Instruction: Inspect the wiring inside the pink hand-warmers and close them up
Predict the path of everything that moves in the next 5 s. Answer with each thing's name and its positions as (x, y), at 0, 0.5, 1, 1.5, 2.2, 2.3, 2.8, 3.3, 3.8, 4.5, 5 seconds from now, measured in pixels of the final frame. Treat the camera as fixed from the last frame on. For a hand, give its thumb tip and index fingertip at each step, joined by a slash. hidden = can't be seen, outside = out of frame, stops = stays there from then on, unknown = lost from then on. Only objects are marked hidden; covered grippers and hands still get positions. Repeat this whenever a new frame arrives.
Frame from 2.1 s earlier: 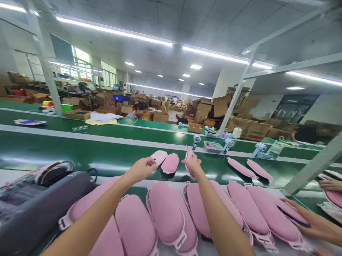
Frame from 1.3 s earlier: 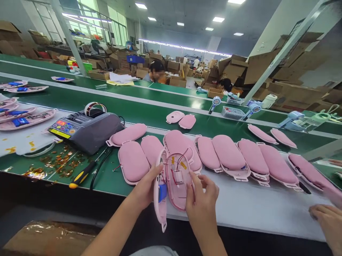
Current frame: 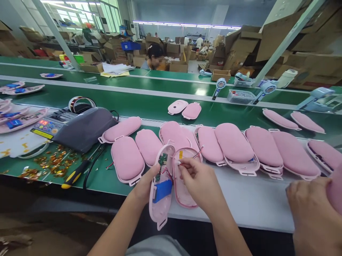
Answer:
pink hand-warmer: (172, 183) (173, 186) (172, 182) (175, 181) (177, 184) (177, 184) (177, 185) (180, 187) (181, 189) (181, 186) (184, 188)
left hand: (161, 166)/(176, 163) (165, 167)/(177, 157) (168, 171)/(176, 152) (172, 166)/(176, 149) (176, 166)/(180, 150) (175, 167)/(180, 150) (179, 171)/(183, 151) (175, 166)/(182, 150) (174, 166)/(184, 153) (177, 165)/(183, 150) (176, 164)/(182, 148)
right hand: (183, 167)/(176, 163) (175, 168)/(171, 175) (174, 172)/(169, 179) (176, 185)/(171, 184) (187, 169)/(184, 166) (185, 174)/(184, 167) (185, 178)/(182, 169) (183, 174)/(179, 171) (183, 168)/(181, 175) (188, 162)/(180, 164) (199, 155)/(198, 149)

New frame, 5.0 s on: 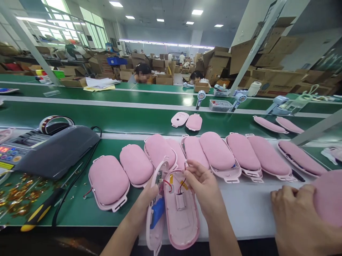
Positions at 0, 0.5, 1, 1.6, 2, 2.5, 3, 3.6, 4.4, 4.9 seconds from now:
pink hand-warmer: (171, 208) (167, 208) (167, 210) (167, 208) (169, 209) (158, 205) (161, 208) (158, 208) (162, 206) (163, 207)
left hand: (160, 183)/(169, 162) (159, 182)/(167, 162) (158, 185)/(167, 165) (162, 188)/(166, 165) (159, 187)/(168, 172) (144, 186)/(142, 161) (144, 197)/(158, 180) (150, 192)/(155, 175) (153, 191)/(156, 195) (147, 189)/(154, 188)
right hand: (184, 169)/(184, 162) (181, 176)/(180, 179) (168, 186)/(169, 197) (167, 184)/(171, 193) (189, 210)/(194, 190) (169, 217)/(171, 205) (176, 215)/(178, 196) (173, 212)/(174, 194) (174, 213)/(177, 193) (181, 215)/(178, 196)

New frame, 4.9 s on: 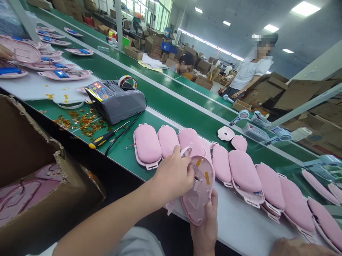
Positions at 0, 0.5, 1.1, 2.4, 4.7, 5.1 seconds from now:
pink hand-warmer: (192, 185) (194, 187) (191, 182) (184, 177) (186, 196) (184, 173)
left hand: (189, 165)/(189, 168) (192, 162)/(196, 158) (192, 172)/(194, 154) (188, 158)/(186, 151) unknown
right hand: (207, 199)/(204, 185) (207, 202)/(204, 187) (196, 195)/(200, 182) (191, 181)/(192, 170) (240, 159)/(218, 174) (199, 181)/(199, 174)

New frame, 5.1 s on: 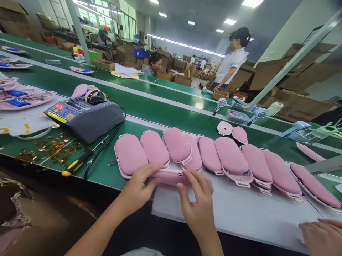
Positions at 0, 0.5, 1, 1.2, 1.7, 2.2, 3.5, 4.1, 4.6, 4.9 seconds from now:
pink hand-warmer: (170, 176) (171, 183) (172, 188) (171, 188) (185, 118) (179, 121) (189, 121) stops
pink hand-warmer: (131, 154) (131, 154) (131, 154) (131, 154) (131, 154) (131, 157) (167, 188) (166, 190) stops
left hand: (161, 179)/(167, 169) (164, 173)/(167, 172) (172, 178)/(171, 171) (170, 175)/(170, 171) (145, 108)/(150, 106) (129, 160)/(122, 167) (160, 171)/(168, 157) (168, 165)/(172, 156) (164, 166)/(171, 156) (166, 168)/(170, 157)
right hand: (185, 180)/(185, 173) (186, 179)/(185, 178) (183, 183)/(185, 174) (185, 180)/(183, 173) (188, 121)/(190, 116) (169, 101)/(172, 100) (188, 186)/(189, 171) (181, 193)/(169, 197) (179, 178)/(175, 179) (176, 172)/(166, 170)

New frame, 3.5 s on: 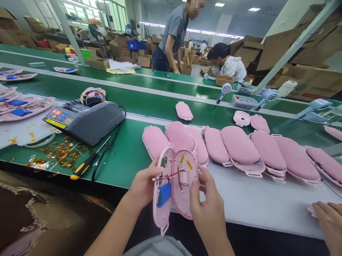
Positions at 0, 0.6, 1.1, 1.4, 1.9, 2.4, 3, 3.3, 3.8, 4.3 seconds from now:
pink hand-warmer: (173, 185) (173, 187) (172, 188) (174, 188) (177, 191) (176, 190) (174, 188) (175, 186) (176, 186) (178, 190)
left hand: (164, 170)/(172, 154) (172, 163)/(176, 152) (168, 164)/(174, 153) (170, 166)/(174, 153) (176, 170)/(175, 155) (174, 171)/(173, 155) (177, 170)/(175, 155) (178, 169)/(176, 155) (181, 167)/(179, 152) (186, 168)/(183, 155)
right hand: (195, 181)/(195, 166) (188, 189)/(177, 194) (185, 174)/(181, 175) (181, 168)/(171, 168) (189, 177)/(180, 170) (187, 170)/(179, 168) (189, 168)/(180, 164) (190, 167)/(179, 165) (183, 168)/(180, 176) (188, 171)/(191, 177)

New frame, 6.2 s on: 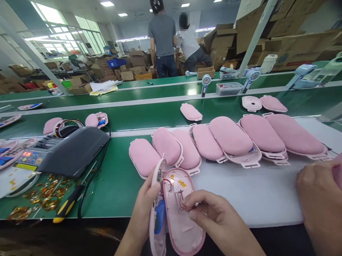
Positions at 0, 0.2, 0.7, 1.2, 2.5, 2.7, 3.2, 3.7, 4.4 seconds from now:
pink hand-warmer: (171, 210) (172, 211) (171, 212) (171, 213) (171, 216) (165, 212) (164, 208) (158, 207) (155, 205)
left hand: (160, 180)/(163, 164) (161, 181)/(164, 164) (162, 182)/(168, 176) (162, 183)/(167, 173) (164, 184)/(166, 173) (152, 179)/(164, 177) (142, 178)/(157, 176) (140, 189)/(151, 179) (143, 185)/(159, 179)
right hand: (189, 210)/(185, 209) (185, 197)/(181, 194) (174, 185)/(165, 188) (178, 181)/(176, 192) (169, 182)/(167, 192) (171, 179)/(165, 180) unknown

